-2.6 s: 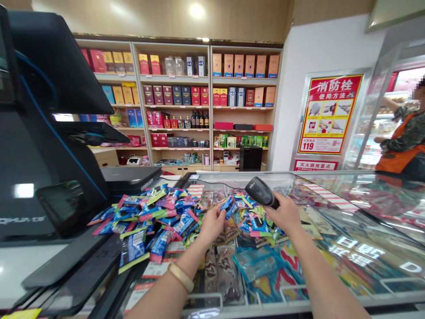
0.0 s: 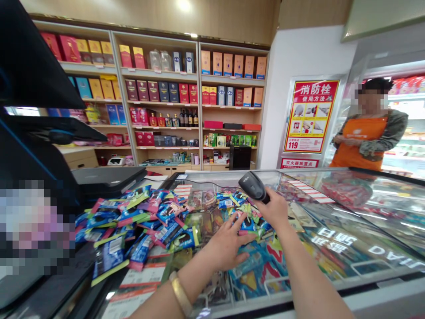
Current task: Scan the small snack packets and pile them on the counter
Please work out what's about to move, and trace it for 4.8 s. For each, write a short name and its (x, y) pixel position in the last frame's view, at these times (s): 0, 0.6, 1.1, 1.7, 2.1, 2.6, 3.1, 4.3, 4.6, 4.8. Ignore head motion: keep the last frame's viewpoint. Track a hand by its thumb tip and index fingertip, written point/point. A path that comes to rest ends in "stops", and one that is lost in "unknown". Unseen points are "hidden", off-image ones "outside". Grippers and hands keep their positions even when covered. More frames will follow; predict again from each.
black handheld barcode scanner: (254, 187) (252, 190) (250, 193) (234, 204) (240, 201) (246, 198) (249, 193) (236, 205) (235, 206) (238, 204)
blue snack packet with pink edges: hidden (240, 224) (203, 197) (201, 198) (187, 191) hidden hidden hidden hidden hidden
blue snack packet with pink edges: hidden hidden hidden hidden hidden hidden (242, 226) (203, 201) (205, 201) (200, 196)
left hand: (246, 258)/(256, 238) (248, 247)/(250, 231) (209, 200)/(200, 193) (202, 199)/(195, 190) (186, 195)/(191, 186) (184, 201)/(186, 193) (247, 250)/(250, 230) (199, 192)/(201, 199) (201, 193)/(205, 197) (203, 195)/(204, 189)
right hand: (255, 197)/(257, 190) (253, 200)/(255, 192) (250, 204)/(251, 195) (238, 215)/(236, 207) (244, 211)/(242, 203) (249, 208)/(248, 198) (251, 202)/(253, 194) (242, 215)/(237, 206) (240, 215)/(236, 207) (243, 214)/(239, 203)

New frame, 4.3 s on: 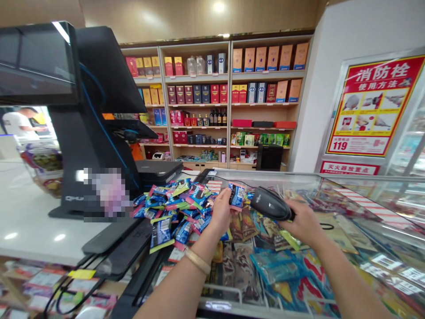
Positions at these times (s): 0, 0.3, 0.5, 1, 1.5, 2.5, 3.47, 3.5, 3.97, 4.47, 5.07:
black handheld barcode scanner: (271, 205) (270, 206) (273, 204) (277, 200) (293, 190) (295, 189) (266, 209) (266, 208) (269, 205) (277, 197) (301, 187)
blue snack packet with pink edges: (237, 196) (238, 196) (234, 191) (194, 185) hidden hidden hidden hidden hidden hidden hidden
blue snack packet with green edges: hidden hidden hidden hidden hidden (267, 209) (231, 204) (231, 204) (214, 210) hidden hidden
left hand: (234, 187)/(234, 193) (235, 188)/(238, 193) (237, 190)/(238, 184) (198, 189)/(202, 183) (250, 209)/(253, 195) (268, 214)/(275, 209) (227, 191)/(229, 195) (227, 191)/(229, 195) (213, 202)/(219, 202) (180, 206)/(181, 200) (262, 191)/(260, 183)
right hand: (278, 216)/(272, 206) (276, 216)/(271, 207) (279, 215)/(274, 204) (283, 211)/(281, 200) (294, 201)/(298, 194) (296, 199)/(300, 193) (275, 219)/(266, 210) (275, 219)/(266, 210) (278, 216)/(270, 205) (283, 208)/(281, 195) (301, 197)/(306, 191)

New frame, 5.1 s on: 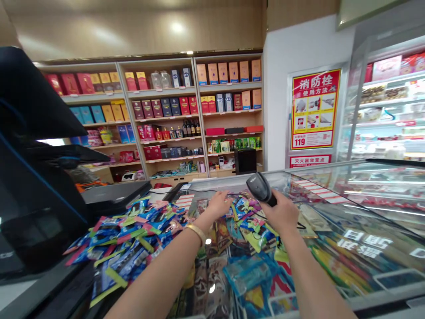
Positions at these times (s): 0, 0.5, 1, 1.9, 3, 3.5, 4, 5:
black handheld barcode scanner: (261, 189) (259, 188) (255, 189) (241, 203) (228, 219) (236, 211) (239, 205) (238, 207)
small blue snack packet: hidden hidden (230, 229) (191, 217) (188, 214) (157, 245) hidden hidden
blue snack packet with pink edges: hidden hidden (220, 264) (220, 264) (220, 264) (220, 264) (220, 264) (191, 224)
left hand: (231, 199)/(230, 191) (243, 206)/(245, 203) (232, 246)/(232, 219) (195, 215)/(195, 200) (198, 213)/(193, 197) (166, 253)/(165, 227) (165, 249)/(162, 225) (194, 225)/(191, 207)
right hand: (261, 199)/(266, 192) (261, 199)/(264, 191) (258, 200)/(260, 193) (247, 213)/(243, 201) (235, 230)/(226, 217) (242, 221)/(238, 209) (245, 216)/(241, 205) (243, 217)/(239, 206)

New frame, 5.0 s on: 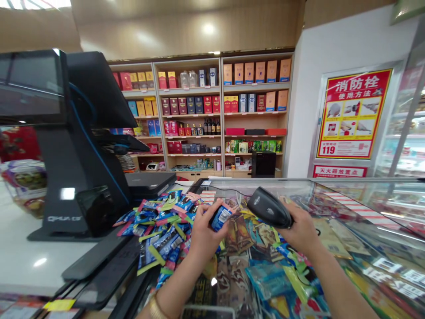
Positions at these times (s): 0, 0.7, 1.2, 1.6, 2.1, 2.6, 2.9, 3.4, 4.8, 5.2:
black handheld barcode scanner: (269, 208) (249, 227) (255, 223) (260, 216) (279, 201) (290, 193) (288, 196) (284, 199) (259, 218) (268, 208)
blue snack packet with pink edges: (221, 217) (212, 214) (213, 218) (182, 271) (176, 271) (176, 271) (176, 271) hidden hidden hidden
blue snack packet with pink edges: hidden hidden hidden hidden hidden hidden (295, 253) (224, 219) (184, 259) (184, 279)
left hand: (224, 219)/(223, 201) (215, 216)/(212, 201) (216, 219)/(215, 202) (181, 275)/(191, 251) (228, 265)/(235, 241) (291, 265)/(301, 246) (287, 265)/(301, 256) (224, 210)/(230, 212) (194, 233)/(200, 219) (196, 243)/(200, 227)
right hand: (274, 220)/(270, 207) (257, 238)/(249, 226) (264, 232)/(255, 219) (266, 227)/(260, 215) (283, 212)/(282, 201) (293, 205)/(294, 198) (290, 207)/(292, 201) (285, 210)/(288, 201) (263, 229)/(260, 216) (276, 219)/(271, 207)

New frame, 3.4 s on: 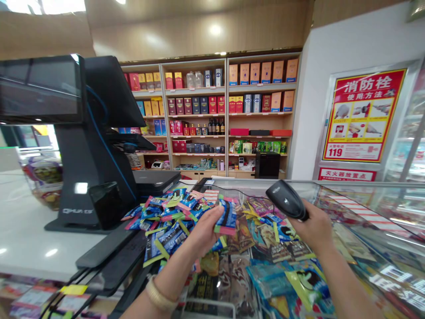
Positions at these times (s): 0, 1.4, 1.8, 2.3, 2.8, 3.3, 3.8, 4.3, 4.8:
black handheld barcode scanner: (286, 200) (261, 218) (270, 209) (296, 195) (290, 199) (256, 224) (245, 234) (255, 227) (270, 213)
blue snack packet with pink edges: (226, 217) (189, 253) (187, 274) stops
blue snack packet with green edges: hidden hidden hidden (313, 279) (270, 242) (216, 209) (214, 209) (206, 204) (190, 225)
left hand: (227, 208)/(233, 211) (197, 229)/(203, 216) (199, 239)/(203, 224) (329, 316)/(311, 267) (273, 251)/(275, 230) (210, 203)/(218, 208) (207, 206)/(213, 200) (198, 210)/(206, 197) (188, 229)/(195, 217)
right hand: (288, 211)/(290, 202) (265, 229)/(262, 216) (278, 219)/(274, 207) (295, 207)/(298, 202) (290, 209)/(293, 201) (263, 232)/(257, 220) (252, 243)/(247, 230) (260, 234)/(255, 221) (274, 222)/(270, 212)

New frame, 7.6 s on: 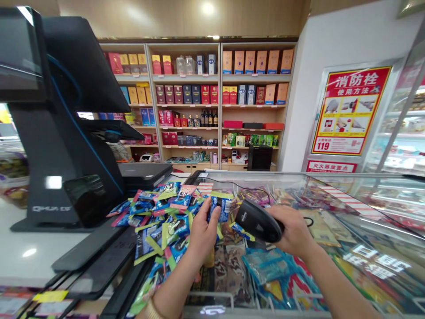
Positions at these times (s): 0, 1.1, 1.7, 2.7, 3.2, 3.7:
black handheld barcode scanner: (259, 222) (260, 218) (261, 214) (263, 211) (273, 206) (255, 223)
blue snack packet with green edges: (240, 231) (240, 231) (240, 231) (231, 217) (226, 210) (224, 215)
left hand: (218, 207)/(216, 197) (169, 223)/(178, 208) (193, 236)/(189, 206) unknown
right hand: (266, 227)/(259, 217) (267, 224)/(259, 211) (266, 223)/(260, 210) (270, 220)/(265, 208) (274, 217)/(272, 205) (264, 231)/(256, 222)

